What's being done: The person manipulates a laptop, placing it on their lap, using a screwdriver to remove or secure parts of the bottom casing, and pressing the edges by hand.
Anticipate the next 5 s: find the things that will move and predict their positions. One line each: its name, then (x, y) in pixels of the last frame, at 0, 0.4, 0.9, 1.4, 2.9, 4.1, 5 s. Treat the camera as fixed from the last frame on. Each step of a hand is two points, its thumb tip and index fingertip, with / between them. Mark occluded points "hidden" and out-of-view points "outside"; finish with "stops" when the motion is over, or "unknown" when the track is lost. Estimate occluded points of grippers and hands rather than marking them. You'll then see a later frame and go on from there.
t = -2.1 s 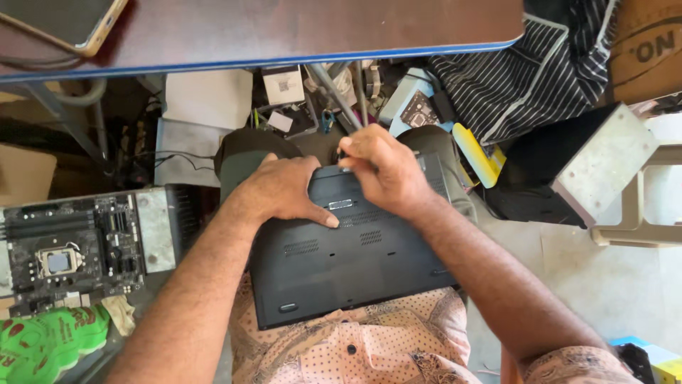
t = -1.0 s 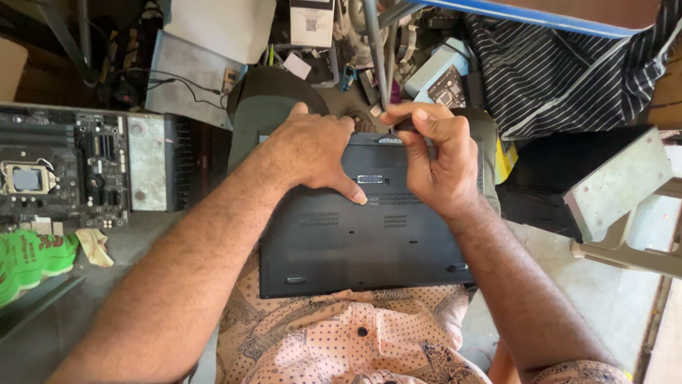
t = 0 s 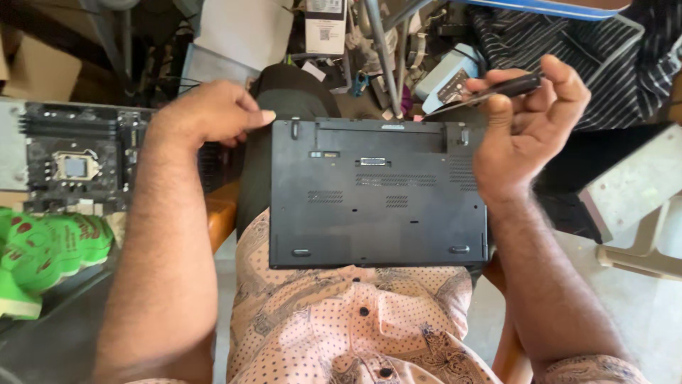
black laptop: (377, 194) (370, 193) (358, 191) (356, 191) (360, 191) (361, 188) (360, 194)
black-handled screwdriver: (485, 95) (417, 131) (284, 92) (282, 98) (260, 106) (272, 100) (280, 96)
left hand: (278, 119)/(261, 114) (282, 135)/(276, 141) (291, 136)/(278, 133) (286, 140)/(272, 134) (296, 137)/(279, 145) (289, 136)/(272, 139) (284, 125)/(287, 102)
right hand: (498, 91)/(544, 72) (426, 130)/(452, 117) (294, 93)/(298, 64) (296, 103)/(301, 73) (272, 105)/(270, 92) (282, 100)/(283, 93) (280, 102)/(285, 94)

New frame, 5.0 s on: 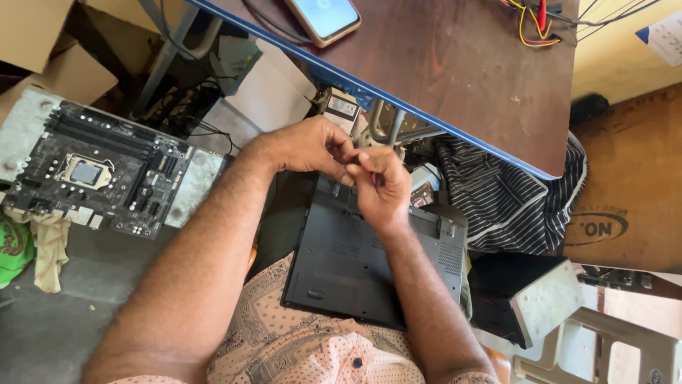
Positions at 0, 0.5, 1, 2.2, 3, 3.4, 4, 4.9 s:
smartphone: (322, 13) (322, 13) (322, 13) outside outside hidden hidden hidden
left hand: (346, 184)/(351, 168) (345, 185)/(360, 164) (345, 182)/(351, 174) (344, 189)/(345, 176) (344, 185)/(348, 174) (340, 177)/(346, 168) (355, 189)/(359, 171) (350, 165)/(349, 160)
right hand: (352, 167)/(363, 162) (352, 167)/(364, 161) (353, 158)/(364, 155) (318, 43)/outside (312, 13)/outside outside/(453, 358) outside/(412, 361) (371, 169)/(338, 142)

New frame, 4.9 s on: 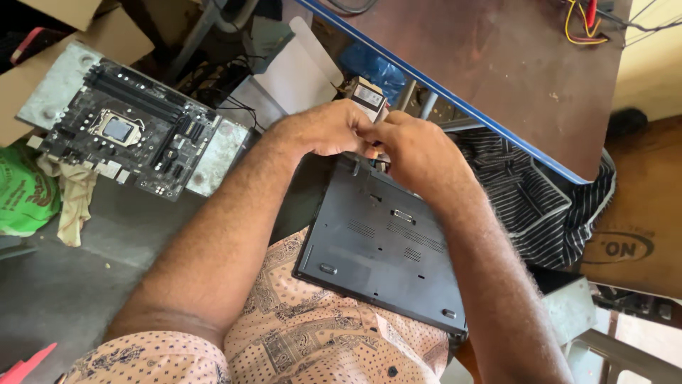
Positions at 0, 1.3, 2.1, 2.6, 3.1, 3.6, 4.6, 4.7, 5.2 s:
black laptop: (392, 245) (375, 234) stops
black-handled screwdriver: (372, 146) (335, 211) (332, 209) (323, 210) (321, 215) (317, 216) (318, 214) (321, 215) (324, 215)
left hand: (371, 155)/(369, 151) (330, 157)/(324, 145) stops
right hand: (393, 158)/(362, 130) (369, 219)/(334, 202) (332, 208)/(341, 196) (324, 204)/(308, 176) (327, 206)/(318, 175) (322, 211)/(320, 173) (328, 205)/(304, 171) (333, 203)/(309, 171) (330, 205)/(317, 172)

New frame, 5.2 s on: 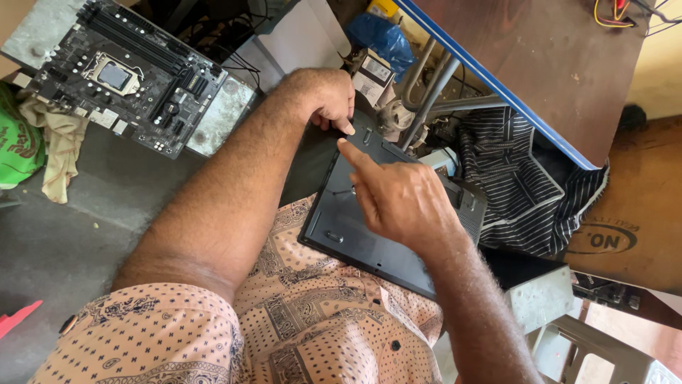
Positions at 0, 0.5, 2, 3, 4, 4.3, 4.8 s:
black-handled screwdriver: (352, 190) (355, 189) (540, 235) (513, 219) (512, 216) stops
left hand: (349, 135)/(344, 119) (348, 135)/(344, 120) (423, 203)/(426, 159) (416, 213)/(415, 141) (415, 169)/(379, 143) (415, 166)/(381, 139) (389, 117)/(338, 108)
right hand: (359, 180)/(348, 143) (369, 183)/(352, 140) (534, 242)/(533, 231) (510, 229)/(500, 223) (507, 224)/(499, 220) (502, 223)/(498, 219) (501, 224)/(500, 221)

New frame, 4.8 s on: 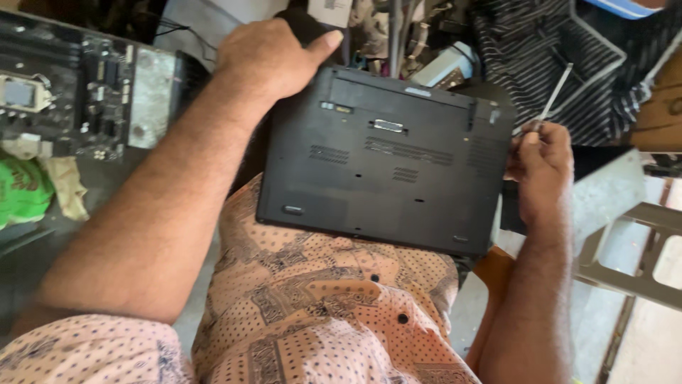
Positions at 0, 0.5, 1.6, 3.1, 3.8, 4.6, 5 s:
black laptop: (382, 160) (385, 154) (379, 146) (386, 142) (395, 134) (408, 138) (409, 139)
black-handled screwdriver: (545, 112) (535, 113) (561, 125) (544, 121) (539, 125) (589, 122) (592, 122)
left hand: (339, 39)/(280, 45) (343, 54)/(282, 29) (340, 54)/(280, 35) unknown
right hand: (529, 134)/(527, 129) (519, 131)/(518, 128) (561, 130)/(550, 123) (535, 131)/(527, 130) (529, 135)/(523, 134) (576, 137)/(570, 128) (578, 138)/(573, 130)

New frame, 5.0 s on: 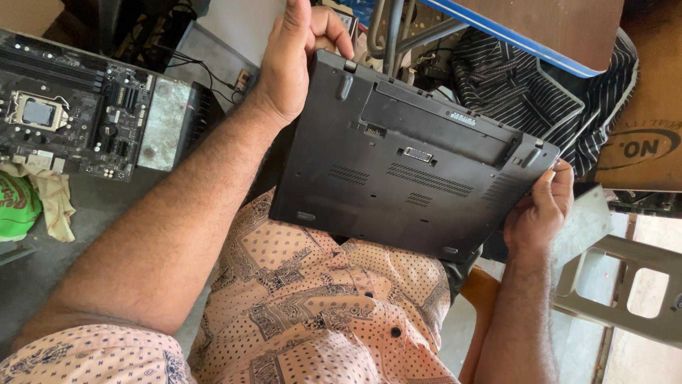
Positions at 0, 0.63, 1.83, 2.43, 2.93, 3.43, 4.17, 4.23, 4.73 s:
black laptop: (407, 166) (407, 163) (395, 162) (375, 164) (370, 158) (369, 161) (382, 162) (384, 163) (389, 169)
black-handled screwdriver: (561, 156) (554, 165) (538, 146) (515, 152) (512, 148) (511, 151) (541, 174) (535, 174) (520, 171)
left hand: outside/(341, 56) outside/(342, 57) (339, 3)/(318, 59) (306, 29)/(291, 52) (295, 40)/(285, 61) (296, 42)/(289, 65) (351, 19)/(309, 65) (351, 17)/(309, 66) (350, 25)/(310, 73)
right hand: (550, 169)/(545, 162) (548, 168)/(541, 158) (526, 163)/(522, 158) (502, 166)/(504, 160) (498, 162)/(499, 158) (499, 164)/(497, 157) (530, 163)/(503, 174) (516, 162)/(492, 177) (491, 170)/(481, 178)

